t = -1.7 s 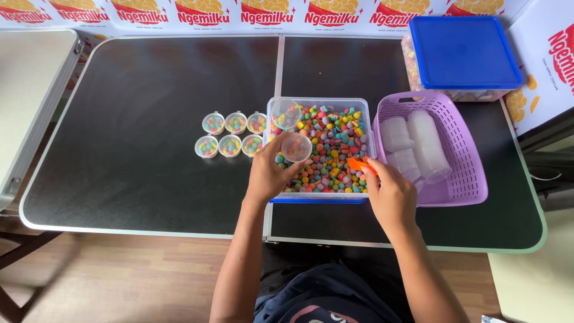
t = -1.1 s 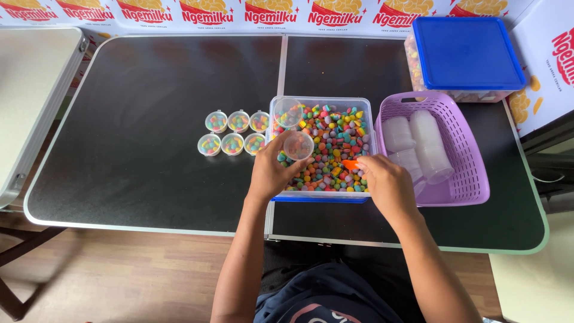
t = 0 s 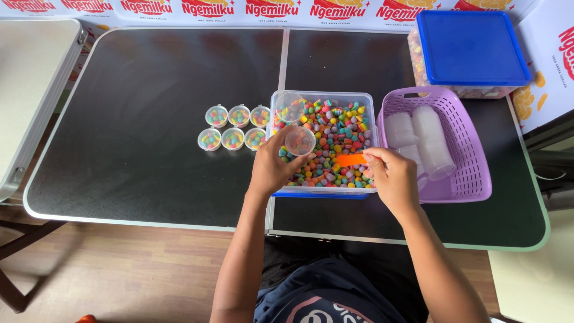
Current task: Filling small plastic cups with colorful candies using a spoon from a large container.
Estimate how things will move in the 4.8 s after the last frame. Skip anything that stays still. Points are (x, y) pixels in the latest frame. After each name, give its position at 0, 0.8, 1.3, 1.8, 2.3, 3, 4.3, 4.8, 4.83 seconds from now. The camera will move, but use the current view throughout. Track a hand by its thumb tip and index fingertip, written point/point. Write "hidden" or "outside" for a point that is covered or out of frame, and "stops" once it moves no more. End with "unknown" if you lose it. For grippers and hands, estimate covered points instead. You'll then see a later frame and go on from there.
orange plastic spoon: (353, 160) (347, 158) (352, 159) (351, 157) (349, 156) (325, 144) (319, 141) (314, 147) (315, 147)
left hand: (311, 157)/(294, 125) (311, 157)/(295, 125) (312, 156)/(293, 125) (313, 156)/(293, 123) (313, 156)/(295, 124) (319, 164)/(304, 134) stops
right hand: (368, 155)/(363, 153) (349, 165)/(347, 163) (357, 154)/(354, 153) (359, 148)/(356, 148) (361, 146)/(358, 144) (338, 138)/(339, 136) (332, 133)/(335, 136) (325, 139)/(329, 142) (326, 139)/(329, 142)

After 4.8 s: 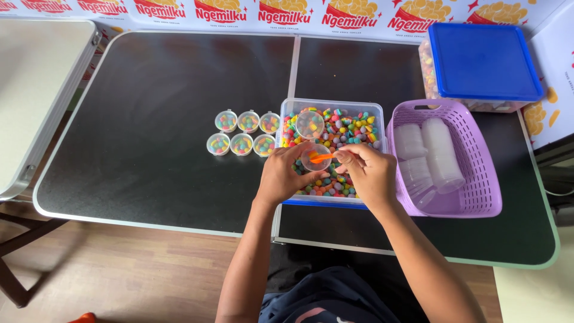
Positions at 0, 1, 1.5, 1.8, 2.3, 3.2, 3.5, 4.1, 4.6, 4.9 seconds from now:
orange plastic spoon: (325, 157) (326, 152) (329, 159) (331, 161) (328, 162) (350, 168) (349, 166) (350, 165) (338, 163) (333, 165)
right hand: (336, 149)/(339, 152) (336, 144)/(338, 148) (337, 157)/(340, 157) (341, 158)/(343, 159) (337, 157)/(340, 159) (360, 162)/(357, 160) (361, 156)/(358, 155) (368, 155)/(366, 153) (348, 158)/(348, 155) (338, 163)/(335, 162)

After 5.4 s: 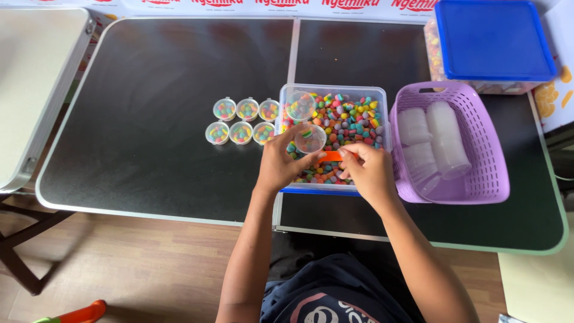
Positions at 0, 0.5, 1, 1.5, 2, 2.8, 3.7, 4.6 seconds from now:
orange plastic spoon: (334, 156) (343, 154) (348, 138) (350, 134) (326, 144) (326, 148) (320, 150) (320, 146)
right hand: (342, 153)/(340, 151) (360, 145)/(359, 143) (362, 131)/(362, 129) (371, 129)/(371, 125) (335, 133)/(330, 136) (335, 142)/(330, 138) (331, 148)/(325, 148) (328, 144)/(325, 141)

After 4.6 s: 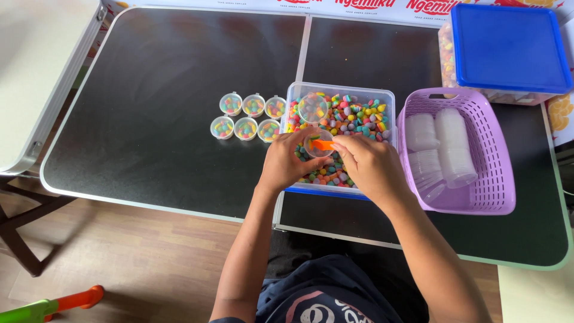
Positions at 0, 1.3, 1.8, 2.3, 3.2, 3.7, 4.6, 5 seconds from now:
orange plastic spoon: (326, 145) (365, 152) (367, 151) (363, 155) (357, 156) (365, 154) (331, 148) (334, 142)
right hand: (335, 144)/(332, 141) (377, 152)/(376, 147) (378, 153)/(376, 149) (373, 156)/(371, 153) (367, 155)/(365, 152) (383, 148)/(382, 146) (343, 154)/(335, 146) (352, 152)/(340, 148)

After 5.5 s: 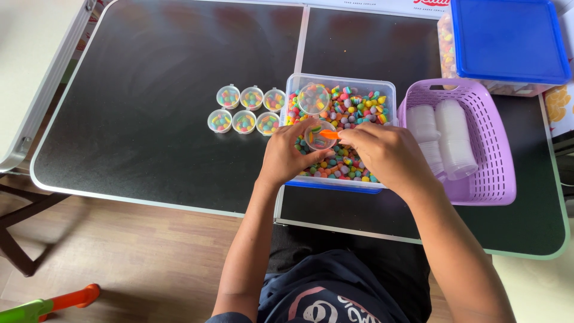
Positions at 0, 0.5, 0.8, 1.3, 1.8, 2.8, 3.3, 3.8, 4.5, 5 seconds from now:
orange plastic spoon: (332, 135) (328, 139) (331, 139) (327, 144) (328, 142) (334, 133) (358, 123) (380, 128) (383, 140) (376, 155)
right hand: (351, 137)/(339, 139) (346, 143)/(336, 143) (344, 140)/(338, 140) (346, 144)/(337, 150) (343, 139)/(338, 144) (347, 126)/(342, 127) (377, 124)/(375, 121) (402, 129)/(400, 125) (399, 139)/(398, 136) (387, 154)/(387, 149)

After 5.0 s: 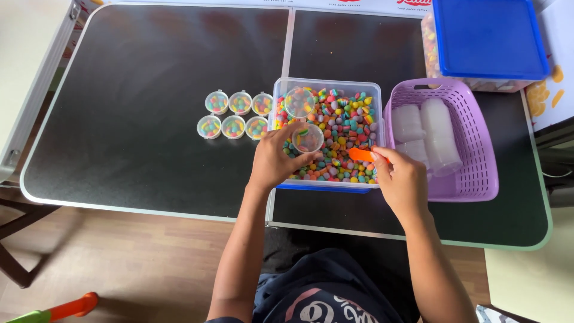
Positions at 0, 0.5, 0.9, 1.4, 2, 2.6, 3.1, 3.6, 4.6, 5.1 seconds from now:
orange plastic spoon: (363, 155) (364, 151) (368, 136) (359, 138) (363, 139) (368, 140) (361, 135) (353, 136) (331, 139) (324, 138)
right hand: (374, 155)/(373, 150) (371, 153)/(370, 149) (377, 138)/(376, 136) (366, 150)/(364, 146) (371, 145)/(370, 141) (379, 140)/(377, 138) (373, 134)/(371, 132) (362, 136)/(359, 134) (347, 133)/(348, 134) (338, 130)/(339, 136)

